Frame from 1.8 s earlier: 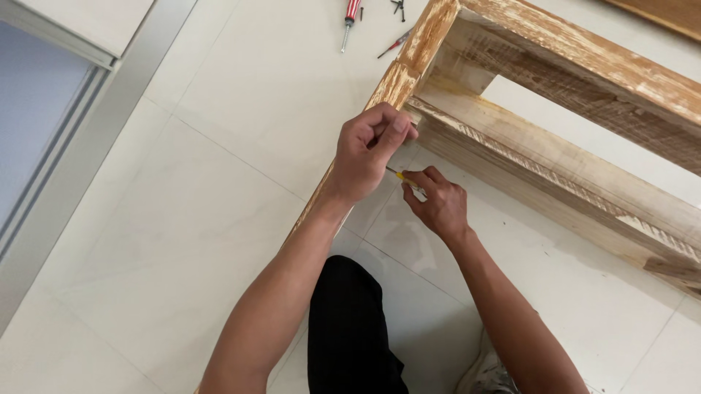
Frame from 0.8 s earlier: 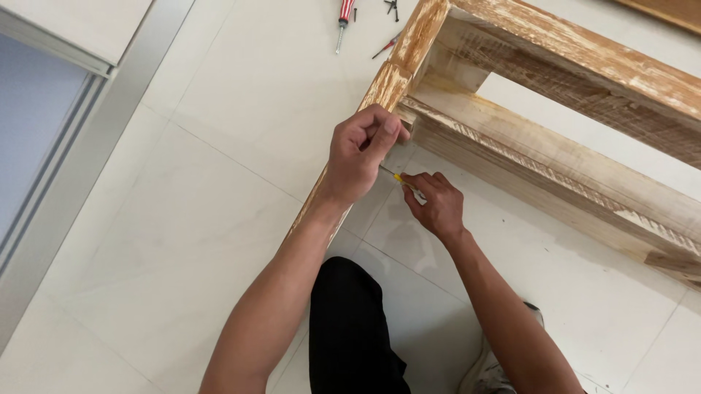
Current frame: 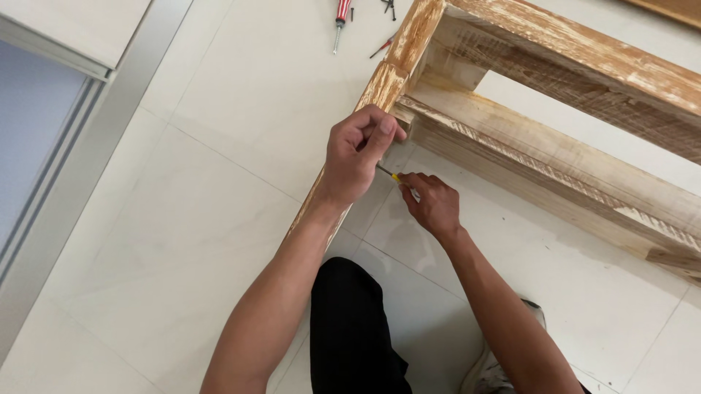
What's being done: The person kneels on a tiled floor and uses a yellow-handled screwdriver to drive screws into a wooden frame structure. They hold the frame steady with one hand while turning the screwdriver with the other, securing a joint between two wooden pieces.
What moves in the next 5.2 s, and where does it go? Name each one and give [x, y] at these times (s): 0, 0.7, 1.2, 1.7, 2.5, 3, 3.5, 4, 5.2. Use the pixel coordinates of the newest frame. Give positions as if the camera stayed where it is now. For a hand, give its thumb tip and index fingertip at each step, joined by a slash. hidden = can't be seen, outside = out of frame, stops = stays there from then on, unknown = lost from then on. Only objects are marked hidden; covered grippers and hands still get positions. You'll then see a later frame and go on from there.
right hand: [405, 186]/[401, 184] [399, 187]/[398, 183] [393, 185]/[393, 179] [395, 186]/[395, 174] [405, 190]/[411, 185] [417, 191]/[418, 181] [415, 182]/[412, 177] [407, 181]/[408, 177] [403, 187]/[411, 185]

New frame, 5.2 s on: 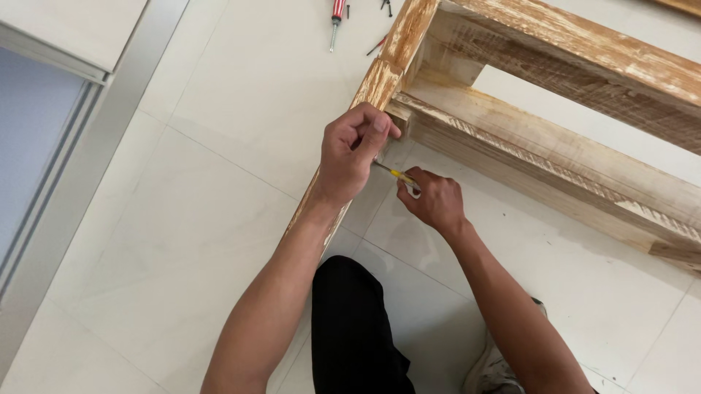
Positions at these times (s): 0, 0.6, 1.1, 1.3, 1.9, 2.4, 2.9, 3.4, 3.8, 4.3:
yellow-handled screwdriver: [399, 176] [397, 177] [391, 175] [387, 174] [389, 173] [407, 183] [402, 179] [395, 171] [389, 170] [385, 166]
right hand: [401, 185]/[409, 183] [399, 186]/[410, 185] [392, 182]/[401, 177] [388, 179]/[397, 173] [393, 183]/[399, 179] [421, 193]/[424, 183] [413, 189]/[409, 180] [409, 179]/[403, 181] [399, 174]/[396, 174] [400, 179]/[396, 172]

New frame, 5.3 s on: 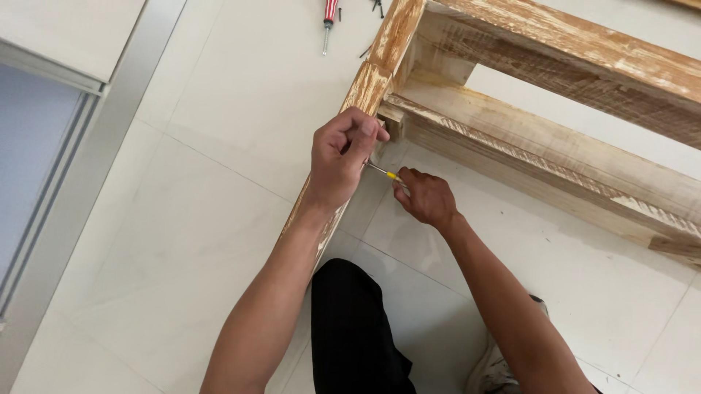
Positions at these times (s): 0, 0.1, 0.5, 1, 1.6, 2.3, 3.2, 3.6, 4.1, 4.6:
yellow-handled screwdriver: [392, 176] [392, 176] [388, 175] [386, 174] [415, 181] [391, 173] [382, 169] [379, 167] [381, 169] [385, 172]
right hand: [394, 185]/[402, 183] [394, 186]/[401, 182] [392, 182]/[399, 178] [389, 185]/[398, 177] [416, 196]/[415, 179] [400, 181]/[402, 181] [398, 171]/[405, 184] [395, 171]/[397, 177] [388, 175]/[394, 175] [391, 177]/[393, 173]

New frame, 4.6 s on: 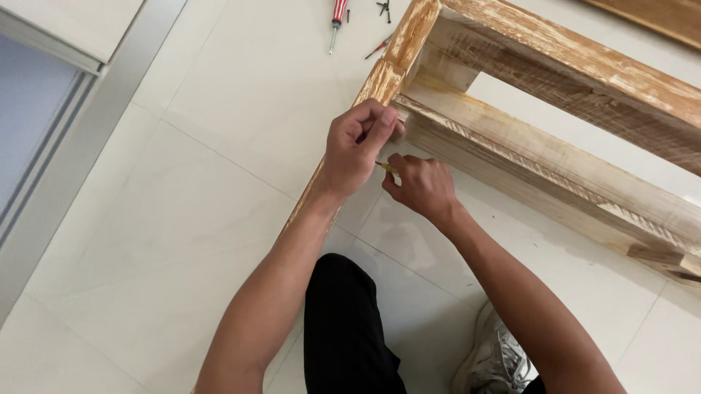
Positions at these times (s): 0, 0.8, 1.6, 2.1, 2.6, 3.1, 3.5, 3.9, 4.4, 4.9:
yellow-handled screwdriver: [389, 169] [394, 173] [393, 175] [388, 178] [381, 178] [377, 178] [403, 181] [410, 187] [443, 169] [404, 167]
left hand: [393, 112]/[402, 131] [391, 114]/[400, 130] [371, 119]/[383, 139] [360, 122]/[374, 143] [359, 116]/[374, 141] [363, 108]/[373, 129] [361, 100]/[367, 119] [393, 151]/[390, 160] [358, 239]/[347, 243] [368, 89]/[365, 101]
right hand: [394, 174]/[396, 170] [400, 180]/[403, 173] [396, 189]/[405, 186] [392, 185]/[400, 184] [385, 185]/[393, 180] [386, 186]/[390, 181] [407, 197]/[408, 192] [427, 189]/[431, 183] [446, 212]/[449, 192] [409, 175]/[409, 172]

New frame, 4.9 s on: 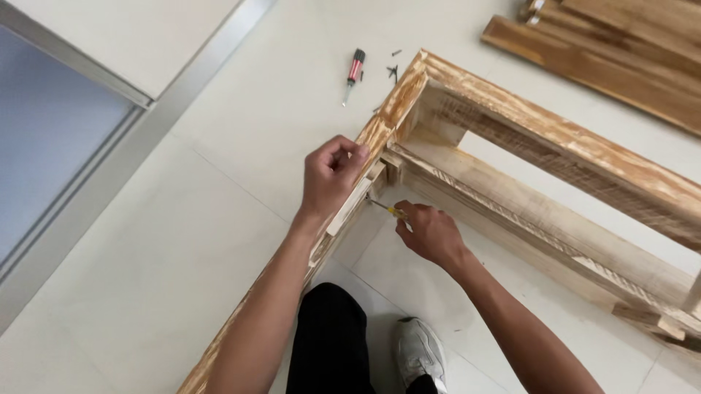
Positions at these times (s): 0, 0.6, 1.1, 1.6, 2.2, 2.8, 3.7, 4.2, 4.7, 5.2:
yellow-handled screwdriver: [394, 212] [382, 213] [384, 213] [374, 207] [380, 210] [380, 210] [374, 213] stops
left hand: [356, 145]/[354, 154] [362, 150]/[359, 162] [356, 147]/[354, 163] [350, 151]/[348, 165] [348, 150]/[341, 160] [337, 150]/[330, 162] [350, 184]/[338, 195] [330, 180]/[321, 194] [339, 182]/[329, 195] [347, 184]/[337, 196]
right hand: [398, 220]/[398, 218] [397, 221]/[395, 211] [395, 223]/[394, 215] [394, 229]/[384, 219] [388, 217]/[396, 223] [382, 221]/[390, 219] [376, 224]/[387, 226] stops

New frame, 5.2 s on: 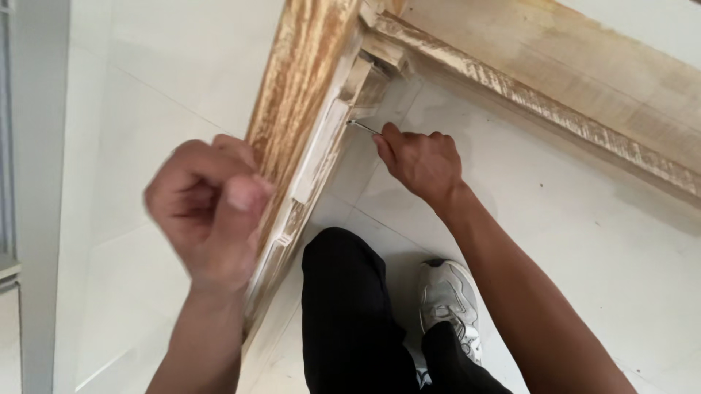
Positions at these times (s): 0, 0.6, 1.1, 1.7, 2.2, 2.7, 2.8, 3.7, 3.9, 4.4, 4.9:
yellow-handled screwdriver: [371, 131] [371, 133] [368, 130] [369, 134] [366, 133] [364, 133] [364, 132] [391, 128] [388, 145] [371, 132] [363, 124]
left hand: [260, 181]/[256, 192] [269, 194]/[266, 215] [266, 181]/[267, 195] [268, 204]/[274, 213] [272, 199]/[279, 207] [268, 213]/[282, 215] [279, 207]/[287, 210] [283, 180]/[286, 189] [285, 176]/[292, 185] [281, 170]/[285, 184] [261, 172]/[270, 185]
right hand: [381, 141]/[397, 147] [373, 141]/[396, 158] [370, 136]/[384, 147] [373, 136]/[390, 150] [371, 135]/[380, 144] [370, 133]/[382, 144] [368, 135]/[379, 145] [402, 140]/[398, 137] [395, 161]/[393, 153] [393, 145]/[396, 157] [396, 131]/[390, 158]

